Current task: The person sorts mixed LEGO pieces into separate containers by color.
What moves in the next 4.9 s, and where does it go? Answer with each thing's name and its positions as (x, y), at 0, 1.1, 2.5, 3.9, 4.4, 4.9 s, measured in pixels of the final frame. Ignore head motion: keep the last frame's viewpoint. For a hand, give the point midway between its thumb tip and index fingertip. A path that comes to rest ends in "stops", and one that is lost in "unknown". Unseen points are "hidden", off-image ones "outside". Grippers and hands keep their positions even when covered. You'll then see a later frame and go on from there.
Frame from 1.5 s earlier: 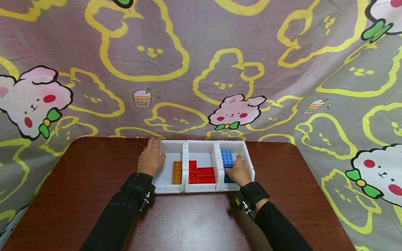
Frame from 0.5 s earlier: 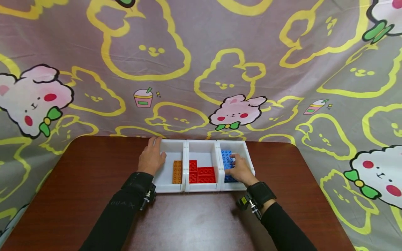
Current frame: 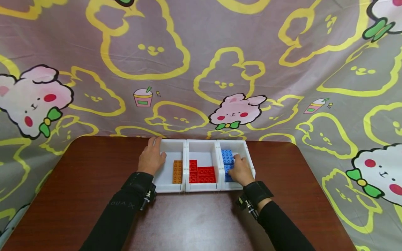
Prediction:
right hand: (230, 164) (229, 167) (231, 169) (241, 147) (242, 149) (237, 146)

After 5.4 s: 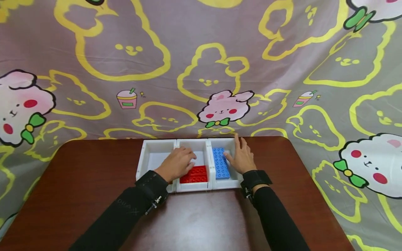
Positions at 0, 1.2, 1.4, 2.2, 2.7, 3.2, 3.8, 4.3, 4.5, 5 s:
long red LEGO brick: (198, 169) (199, 165) (199, 168) (199, 162) (196, 152) stops
long red LEGO brick: (198, 178) (198, 178) (198, 178) (198, 178) (198, 178) (200, 176) (200, 173) (199, 160) stops
left hand: (191, 160) (194, 166) (195, 170) (194, 167) (193, 163) (196, 176) (197, 172) (195, 164) (193, 162) (189, 163)

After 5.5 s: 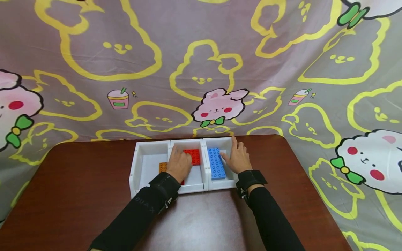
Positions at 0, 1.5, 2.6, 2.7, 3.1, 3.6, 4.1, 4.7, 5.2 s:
small red LEGO brick: (182, 183) (182, 183) (180, 183) (181, 183) (185, 174) hidden hidden hidden hidden
left hand: (185, 163) (178, 166) (177, 182) (177, 182) (182, 175) (183, 180) (183, 178) (182, 172) (181, 170)

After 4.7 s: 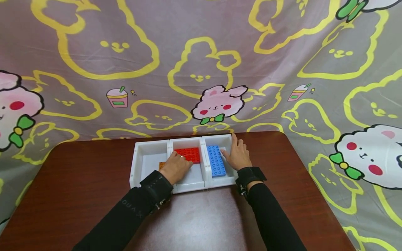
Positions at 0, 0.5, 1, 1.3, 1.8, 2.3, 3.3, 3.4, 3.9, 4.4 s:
orange LEGO brick: (162, 165) (162, 165) (162, 165) (162, 165) (162, 165) (162, 165) (163, 154) stops
orange LEGO brick: hidden hidden (163, 174) (163, 174) (163, 174) (163, 174) hidden hidden (163, 170) (165, 163)
left hand: (182, 169) (181, 167) (154, 135) (141, 144) (143, 144) (162, 188) (162, 162) (162, 161) (162, 178) (161, 168)

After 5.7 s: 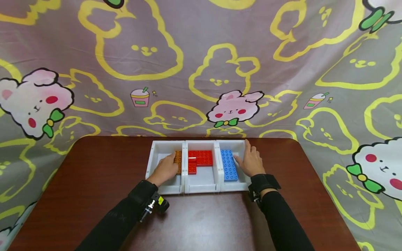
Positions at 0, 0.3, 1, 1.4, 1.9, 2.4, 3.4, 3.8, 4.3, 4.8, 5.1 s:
small red LEGO brick: (192, 154) (192, 154) (192, 154) (192, 154) (192, 154) (192, 154) (192, 154) (191, 155) (193, 170) (201, 176) (201, 176)
small red LEGO brick: (192, 162) (192, 162) (192, 162) (192, 162) (192, 162) (192, 162) (192, 162) (191, 162) (193, 177) (201, 182) (201, 182)
small red LEGO brick: (192, 171) (192, 171) (192, 171) (192, 171) (192, 171) (192, 171) (208, 179) stops
left hand: (171, 157) (171, 157) (157, 142) (156, 146) stops
right hand: (238, 148) (237, 147) (237, 148) (237, 148) (238, 149) (211, 155) (207, 183) (191, 161) (192, 175) (202, 176) (204, 164)

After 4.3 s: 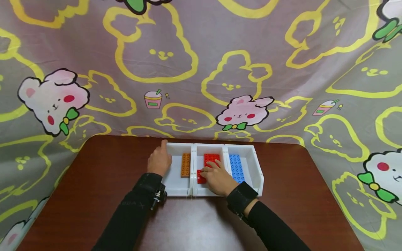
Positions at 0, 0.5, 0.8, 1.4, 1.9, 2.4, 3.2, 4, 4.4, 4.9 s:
long red LEGO brick: (212, 158) (212, 158) (212, 157) (204, 157) stops
small red LEGO brick: (201, 173) (209, 179) (209, 179) (209, 179) (209, 179) (209, 179) (209, 179) (211, 176) (215, 169) (214, 169)
small red LEGO brick: (201, 180) (209, 185) (209, 184) (209, 184) (209, 184) (209, 184) (209, 184) (210, 183) (214, 177) (214, 175)
small red LEGO brick: (218, 184) (218, 184) (218, 184) (218, 184) (218, 184) (216, 182) (214, 160) stops
right hand: (201, 177) (211, 179) (212, 167) (203, 166) (206, 164) (218, 188) (215, 165) (211, 185) (216, 180) (216, 175)

